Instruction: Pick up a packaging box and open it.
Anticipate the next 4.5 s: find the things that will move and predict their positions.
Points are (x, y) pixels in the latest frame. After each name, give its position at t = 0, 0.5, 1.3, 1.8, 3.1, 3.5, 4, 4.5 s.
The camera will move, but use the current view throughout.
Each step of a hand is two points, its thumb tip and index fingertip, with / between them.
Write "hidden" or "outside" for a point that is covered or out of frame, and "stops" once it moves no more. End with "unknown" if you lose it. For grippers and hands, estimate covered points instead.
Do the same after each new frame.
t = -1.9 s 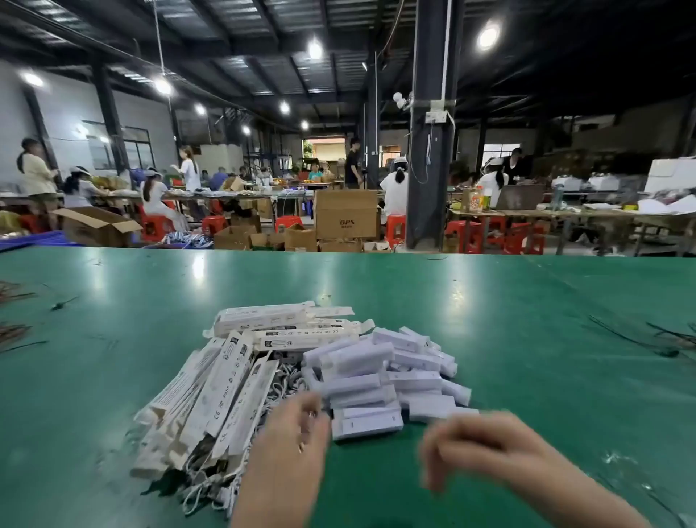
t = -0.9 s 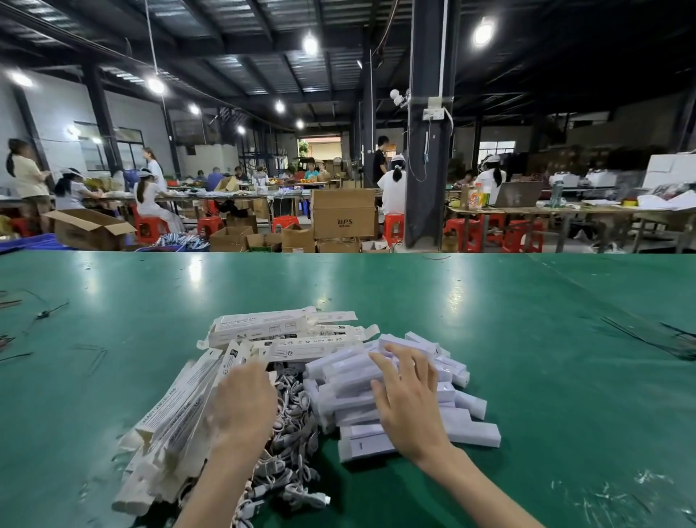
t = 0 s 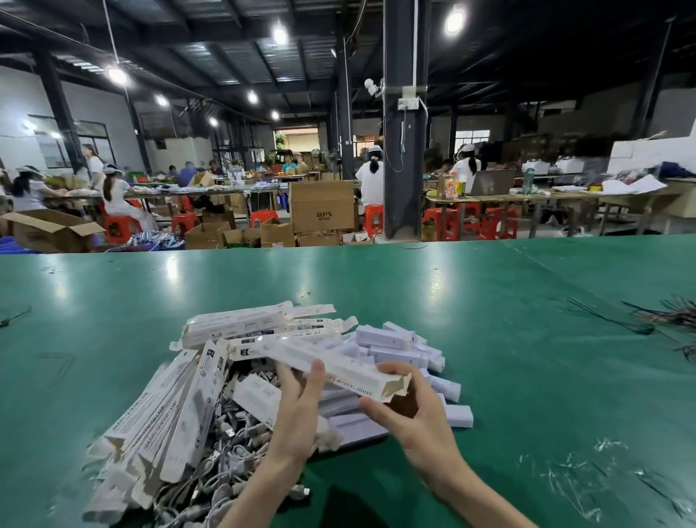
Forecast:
white printed packaging box: (332, 368) (383, 355) (390, 397) (405, 430) (396, 472) (406, 473) (406, 477) (411, 479)
white printed packaging box: (272, 407) (269, 435) (246, 414) stops
left hand: (321, 359)/(290, 342) (286, 415)/(276, 378) (380, 405)/(388, 393) (402, 398)/(392, 345) (365, 373)/(366, 371) (363, 382)/(372, 377) (363, 386)/(373, 380) (366, 391)/(372, 384)
right hand: (353, 409)/(373, 372) (395, 377)/(410, 355) (380, 409)/(399, 357) (398, 381)/(399, 357) (379, 420)/(378, 385) (379, 424)/(379, 389) stops

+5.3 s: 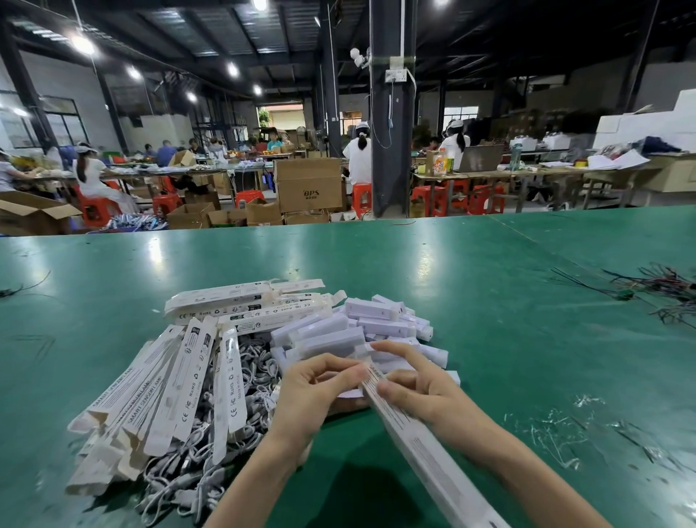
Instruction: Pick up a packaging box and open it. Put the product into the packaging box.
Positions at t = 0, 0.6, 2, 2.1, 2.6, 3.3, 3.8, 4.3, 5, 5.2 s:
white printed packaging box: (430, 452) (417, 366) (410, 383) (407, 385) (402, 386) (401, 396) (401, 394) (398, 393) (388, 373) (392, 373)
white wrapped bar-shaped product: (300, 327) (300, 327) (302, 324) (301, 325) (326, 289) (351, 307) (389, 322) hidden hidden hidden
left hand: (365, 373)/(364, 373) (352, 374)/(357, 380) (294, 333)/(298, 320) (307, 336)/(309, 332) (314, 311)/(305, 290) (337, 304)/(339, 278) (399, 325)/(413, 293) (297, 355)/(304, 354) (293, 354)/(285, 367) (300, 421)/(290, 407)
right hand: (376, 385)/(366, 348) (400, 357)/(404, 324) (397, 367)/(404, 321) (392, 374)/(396, 329) (379, 381)/(394, 332) (380, 378)/(400, 326) (377, 383)/(400, 329) (375, 381)/(401, 330) (377, 386)/(406, 355) (378, 385)/(408, 353)

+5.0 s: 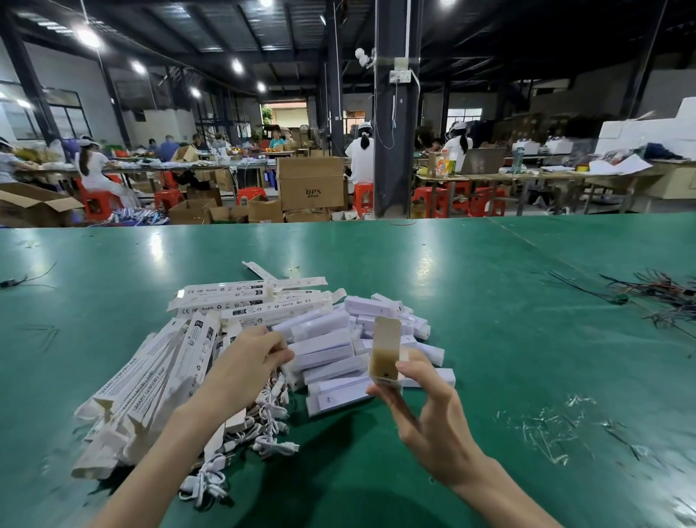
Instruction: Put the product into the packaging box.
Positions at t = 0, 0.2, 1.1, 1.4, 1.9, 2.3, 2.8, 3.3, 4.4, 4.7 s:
white printed packaging box: (385, 368) (388, 369) (379, 374) (385, 381) (386, 387) (395, 395) (393, 380) (395, 385) stops
coiled white USB cable: hidden hidden (328, 313) (382, 340) (370, 361) (381, 369) (385, 355) hidden hidden hidden
left hand: (293, 349)/(286, 361) (298, 414)/(289, 400) (305, 283)/(331, 270) (384, 314)/(385, 292) (369, 341)/(369, 332) (378, 359)/(379, 349) (376, 351)/(381, 346) (388, 361)/(392, 350) (390, 335)/(387, 326) (388, 343)/(390, 335)
right hand: (374, 381)/(402, 351) (375, 379)/(405, 349) (366, 387)/(387, 355) (361, 388)/(380, 359) (360, 385)/(389, 359) (361, 394)/(375, 359) (367, 387)/(395, 345) (373, 378)/(397, 339) (377, 375)/(409, 330) (375, 374)/(394, 329)

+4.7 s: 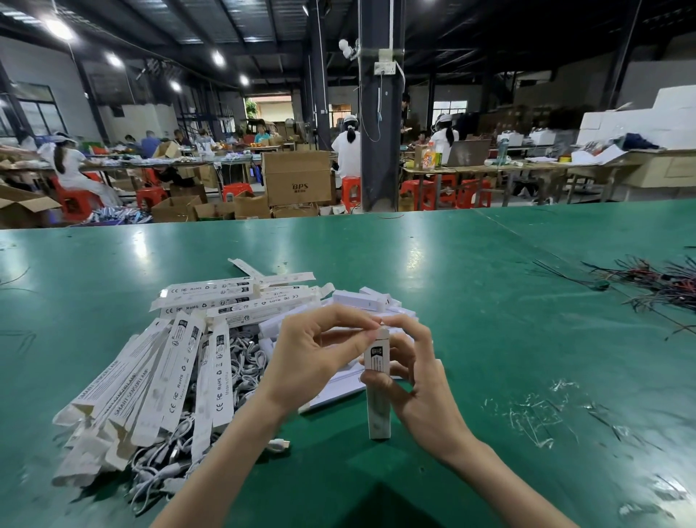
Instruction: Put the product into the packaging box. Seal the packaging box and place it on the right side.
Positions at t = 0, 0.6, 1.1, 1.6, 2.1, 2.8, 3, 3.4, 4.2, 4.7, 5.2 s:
white printed packaging box: (378, 383) (373, 390) (401, 340) (499, 334) (510, 337) stops
white printed packaging box: (222, 375) (222, 375) (222, 375) (222, 375) (211, 380) (353, 382) (362, 382) (371, 387) (379, 378) (401, 408) (407, 418)
flat white packaging box: (203, 392) (203, 392) (203, 392) (203, 392) (197, 392) (351, 386) (359, 389) (197, 385) stops
left hand: (374, 337)/(376, 328) (373, 342)/(375, 334) (384, 394)/(376, 343) (277, 355)/(283, 337) (220, 378)/(202, 353) (355, 366)/(359, 341) (388, 395)/(380, 344) (376, 395)/(380, 348) (340, 351)/(313, 325) (351, 357)/(361, 349) (335, 341)/(342, 330)
right hand: (362, 368)/(379, 322) (371, 359)/(376, 329) (418, 330)/(428, 298) (517, 352)/(491, 329) (473, 359)/(457, 334) (366, 363)/(341, 358) (368, 370)/(348, 359) (372, 360)/(370, 341) (363, 381)/(360, 325) (367, 393)/(357, 332) (369, 398)/(355, 347)

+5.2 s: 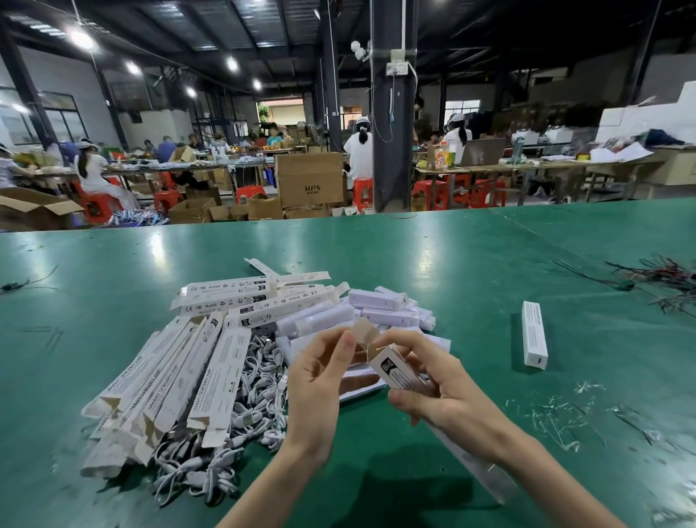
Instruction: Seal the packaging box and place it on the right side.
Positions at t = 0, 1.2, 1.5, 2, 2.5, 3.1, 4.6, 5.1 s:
white printed packaging box: (435, 412) (422, 380) (414, 375) (388, 306) (433, 339) (387, 386) (364, 398) (368, 400)
white wrapped bar-shaped product: (322, 338) (322, 338) (322, 338) (322, 338) (322, 338) (322, 338) (319, 322) (326, 350)
left hand: (356, 337)/(362, 327) (396, 379)/(390, 377) (396, 373)/(388, 355) (332, 344)/(333, 338) (393, 390)/(401, 382) (384, 368)/(379, 346) (310, 330)/(307, 314) (301, 357)/(303, 318)
right hand: (390, 395)/(375, 343) (408, 397)/(382, 334) (391, 385)/(376, 340) (405, 345)/(412, 343) (434, 326)/(462, 279) (388, 376)/(377, 352) (363, 405)/(368, 384) (360, 405)/(368, 388)

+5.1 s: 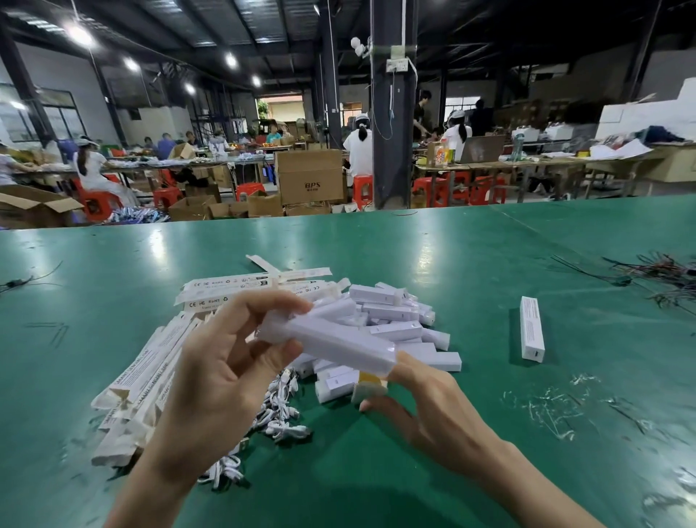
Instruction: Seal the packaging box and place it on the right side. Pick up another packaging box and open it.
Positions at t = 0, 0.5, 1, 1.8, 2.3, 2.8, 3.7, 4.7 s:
white wrapped bar-shaped product: (329, 341) (323, 358) (332, 360) (371, 374) hidden hidden hidden hidden
coiled white USB cable: hidden hidden hidden hidden hidden (286, 374) (283, 307) (347, 381)
left hand: (305, 348)/(308, 310) (287, 351)/(316, 335) (282, 350)/(321, 342) (363, 374)/(374, 363) (306, 348)/(317, 319) (290, 374)/(285, 379) (276, 294)/(291, 283) (363, 387)/(380, 383)
right hand: (362, 395)/(370, 379) (366, 389)/(374, 366) (362, 395)/(373, 378) (366, 393)/(376, 371) (374, 379)/(374, 370) (365, 385)/(377, 376) (371, 375)/(378, 376) (359, 392)/(374, 381)

